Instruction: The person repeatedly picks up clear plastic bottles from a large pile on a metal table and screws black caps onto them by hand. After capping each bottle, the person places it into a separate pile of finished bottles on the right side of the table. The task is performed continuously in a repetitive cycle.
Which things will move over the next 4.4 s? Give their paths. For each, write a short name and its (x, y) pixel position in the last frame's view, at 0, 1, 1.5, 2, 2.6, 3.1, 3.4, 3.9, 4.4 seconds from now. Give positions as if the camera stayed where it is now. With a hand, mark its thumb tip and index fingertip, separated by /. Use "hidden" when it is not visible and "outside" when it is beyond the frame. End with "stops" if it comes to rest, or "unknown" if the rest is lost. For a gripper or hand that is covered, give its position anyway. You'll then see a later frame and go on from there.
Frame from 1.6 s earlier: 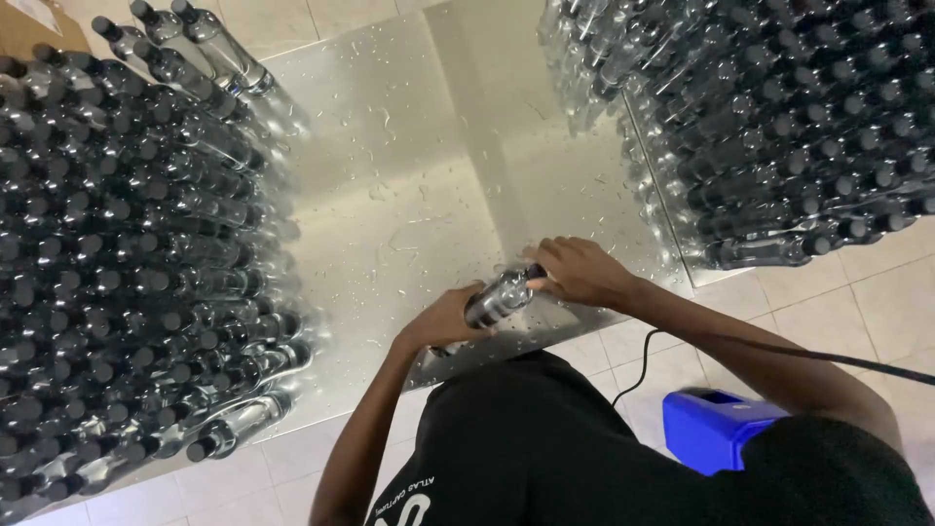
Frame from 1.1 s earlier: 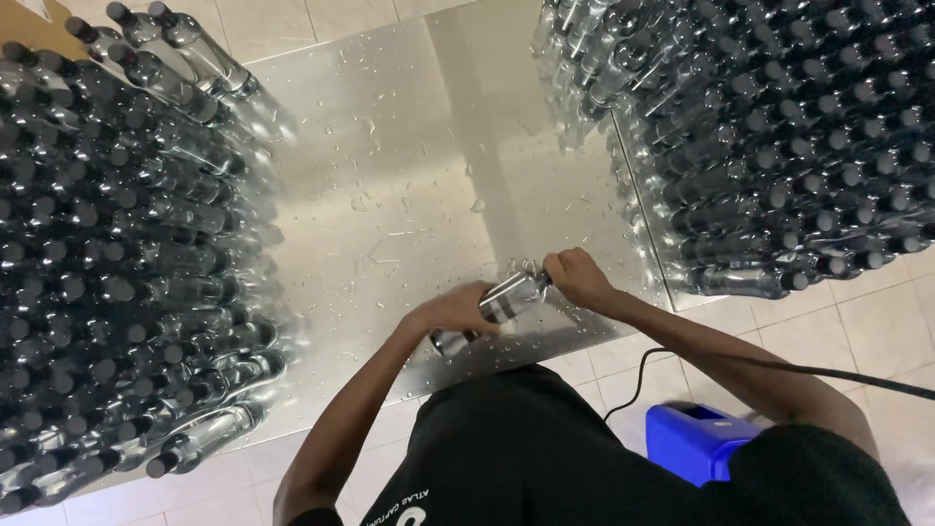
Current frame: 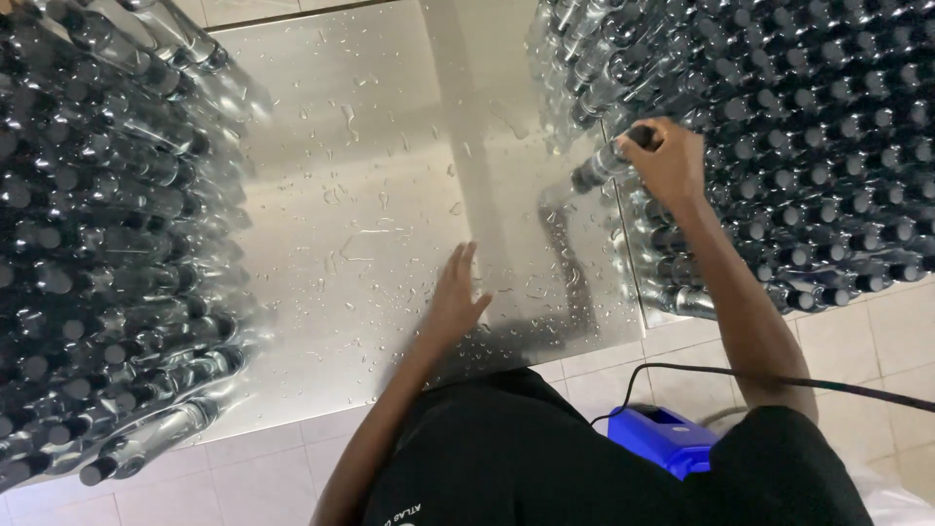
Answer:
clear plastic bottle with black cap: hidden hidden hidden (183, 49) (332, 269) (417, 305) (423, 309) (398, 322) (376, 350)
left hand: (494, 292)/(474, 240) (381, 348)/(353, 320) (327, 410)/(310, 383) (298, 422)/(295, 402) (365, 307)/(338, 252) (433, 306)/(432, 301) (440, 306)/(439, 298) (409, 334)/(413, 313) (385, 378)/(400, 323)
right hand: (620, 146)/(635, 132) (626, 104)/(657, 83) (273, 114)/(260, 66) (164, 22)/outside (309, 250)/(325, 167) (498, 265)/(512, 236) (489, 278)/(491, 255) (418, 281)/(418, 254) (412, 319)/(419, 292)

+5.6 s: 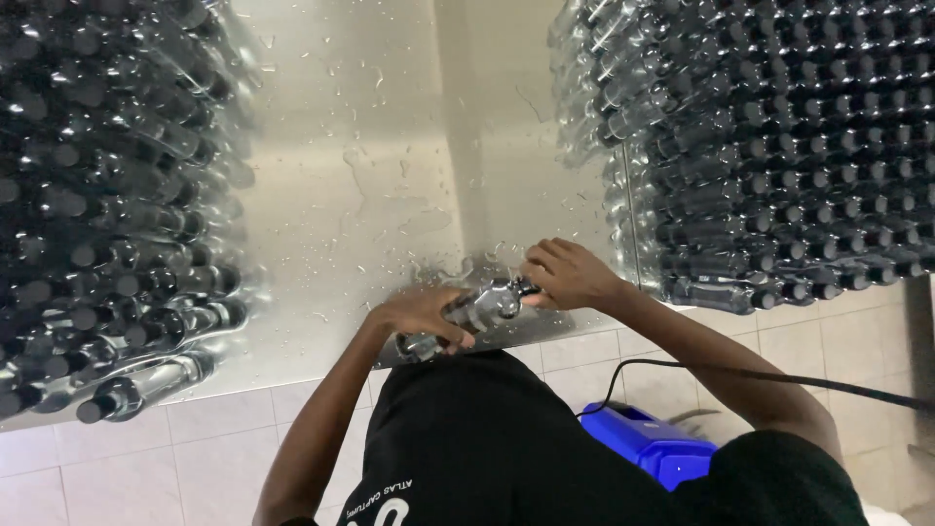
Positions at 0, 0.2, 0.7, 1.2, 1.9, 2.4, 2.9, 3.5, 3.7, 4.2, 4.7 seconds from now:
clear plastic bottle with black cap: (467, 316) (482, 321) (517, 253) (579, 227) (653, 145) hidden hidden hidden hidden hidden hidden
clear plastic bottle with black cap: (193, 321) (193, 321) (193, 321) (193, 321) (193, 321) (193, 321) (193, 321) (234, 322) (301, 319) (425, 277) (438, 289)
left hand: (472, 341)/(480, 305) (493, 342)/(496, 332) (521, 252)/(543, 247) (564, 244)/(584, 202) (480, 303)/(448, 262) (480, 307)/(447, 273) (370, 325)/(349, 314) (295, 345)/(216, 350) (330, 326)/(267, 308) (441, 275)/(439, 274) (458, 292)/(458, 277)
right hand: (522, 306)/(530, 269) (539, 270)/(548, 284) (548, 287)/(564, 298) (629, 227)/(635, 220) (663, 128)/(681, 129) (665, 121)/(704, 108) (418, 256)/(409, 235) (217, 354)/(211, 314) (273, 354)/(285, 292) (477, 250)/(499, 221) (486, 248)/(487, 227)

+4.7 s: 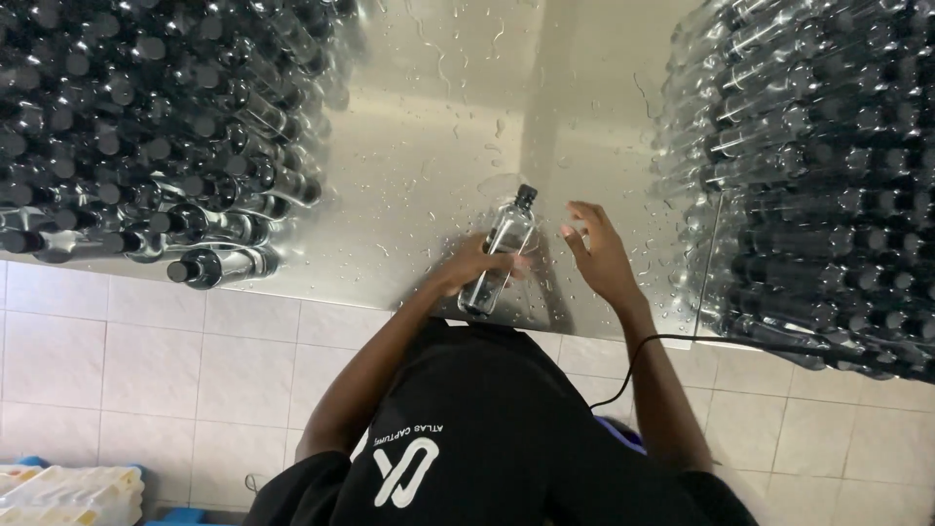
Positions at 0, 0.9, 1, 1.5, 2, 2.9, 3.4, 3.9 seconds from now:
clear plastic bottle with black cap: (498, 253) (496, 295) (494, 314) (520, 302) (568, 278) (739, 211) hidden hidden
left hand: (520, 260)/(521, 247) (523, 327)/(523, 300) (506, 330)/(520, 318) (551, 320)/(547, 326) (594, 279)/(600, 270) (496, 293)/(488, 248) (457, 286)/(449, 255) (354, 269)/(292, 257)
right hand: (563, 224)/(566, 205) (561, 301)/(568, 265) (560, 325)/(575, 295) (619, 271)/(619, 291) (625, 292)/(625, 314) (772, 198)/(792, 197) unknown

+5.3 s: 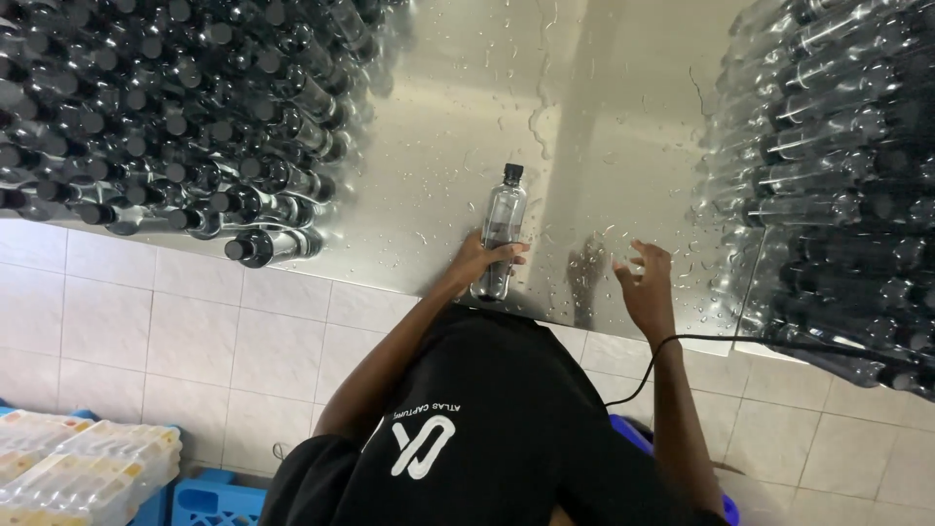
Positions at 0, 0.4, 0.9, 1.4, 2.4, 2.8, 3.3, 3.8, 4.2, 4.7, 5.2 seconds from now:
clear plastic bottle with black cap: (500, 235) (510, 253) (532, 276) (565, 280) (635, 297) (703, 318) (771, 299) (807, 248) hidden hidden hidden
clear plastic bottle with black cap: (275, 245) (275, 245) (275, 245) (275, 245) (275, 245) (275, 245) (275, 245) (275, 245) (275, 245) (272, 248) (352, 262)
left hand: (521, 248)/(515, 236) (523, 281)/(522, 254) (531, 312)/(546, 291) (557, 313)/(567, 283) (624, 320)/(630, 288) (709, 326)/(721, 336) (712, 320)/(762, 263) (479, 283)/(456, 241) (428, 287)/(410, 262) (319, 243)/(257, 265) (375, 252)/(373, 242)
right hand: (612, 261)/(632, 243) (566, 222)/(561, 189) (594, 253)/(606, 242) (627, 280)/(641, 270) (676, 307)/(670, 320) (684, 369)/(698, 389) (815, 301)/(826, 306) (825, 238)/(842, 244) (841, 236)/(889, 236) (601, 203)/(590, 188) (553, 257)/(562, 236)

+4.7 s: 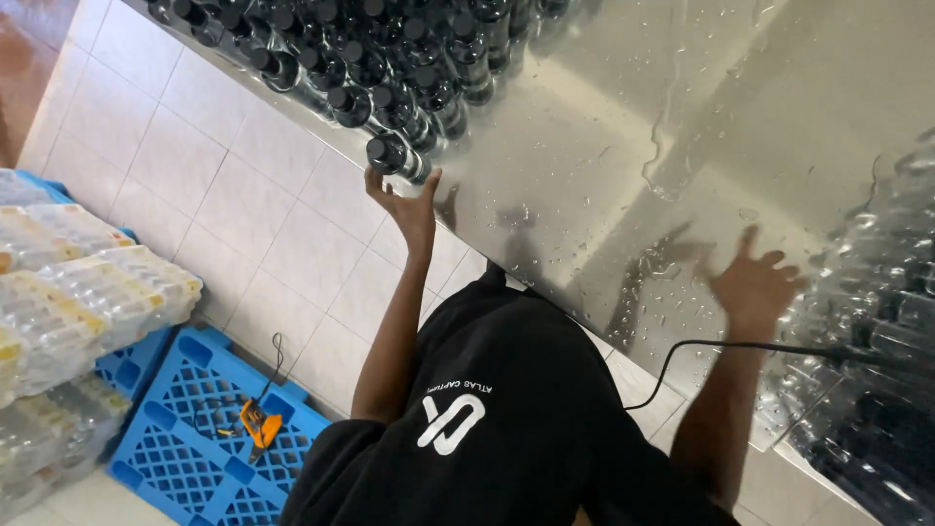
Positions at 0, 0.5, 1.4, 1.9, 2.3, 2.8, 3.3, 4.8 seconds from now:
clear plastic bottle with black cap: (399, 158) (469, 203) (617, 229) (630, 255) (632, 280) (650, 289) (697, 269) (892, 415)
left hand: (438, 172)/(373, 167) (491, 203)/(488, 192) (633, 240)/(639, 234) (631, 279)/(649, 266) (622, 307)/(639, 300) (646, 311)/(655, 286) (701, 274)/(719, 283) (665, 311)/(690, 280)
right hand: (730, 252)/(722, 232) (654, 282)/(668, 266) (666, 316)/(675, 304) (706, 245)/(705, 217) (699, 277)/(710, 256) (734, 290)/(730, 326) (702, 322)/(700, 345) (838, 411)/outside

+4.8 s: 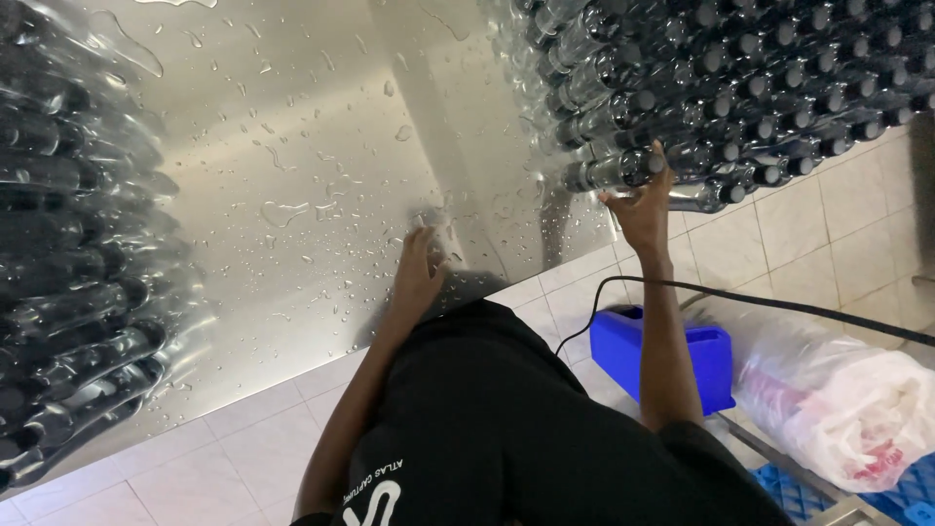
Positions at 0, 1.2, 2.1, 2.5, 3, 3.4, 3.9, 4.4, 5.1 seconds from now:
clear plastic bottle with black cap: (88, 403) (88, 403) (137, 395) (275, 310) (337, 265) (328, 266) (304, 291) (327, 336) (341, 364)
left hand: (447, 262)/(434, 225) (231, 352)/(218, 355) (182, 359)/(151, 385) (305, 293)/(307, 280) (351, 249)/(365, 240) (344, 253)/(351, 236) (351, 299)/(339, 262) (365, 351)/(363, 297) (348, 383)/(375, 368)
right hand: (600, 194)/(657, 144) (567, 198)/(602, 193) (478, 225)/(474, 211) (467, 226)/(465, 217) (498, 246)/(496, 241) (473, 235)/(472, 233) (408, 248)/(406, 229) (373, 287)/(384, 254) (419, 349)/(420, 305)

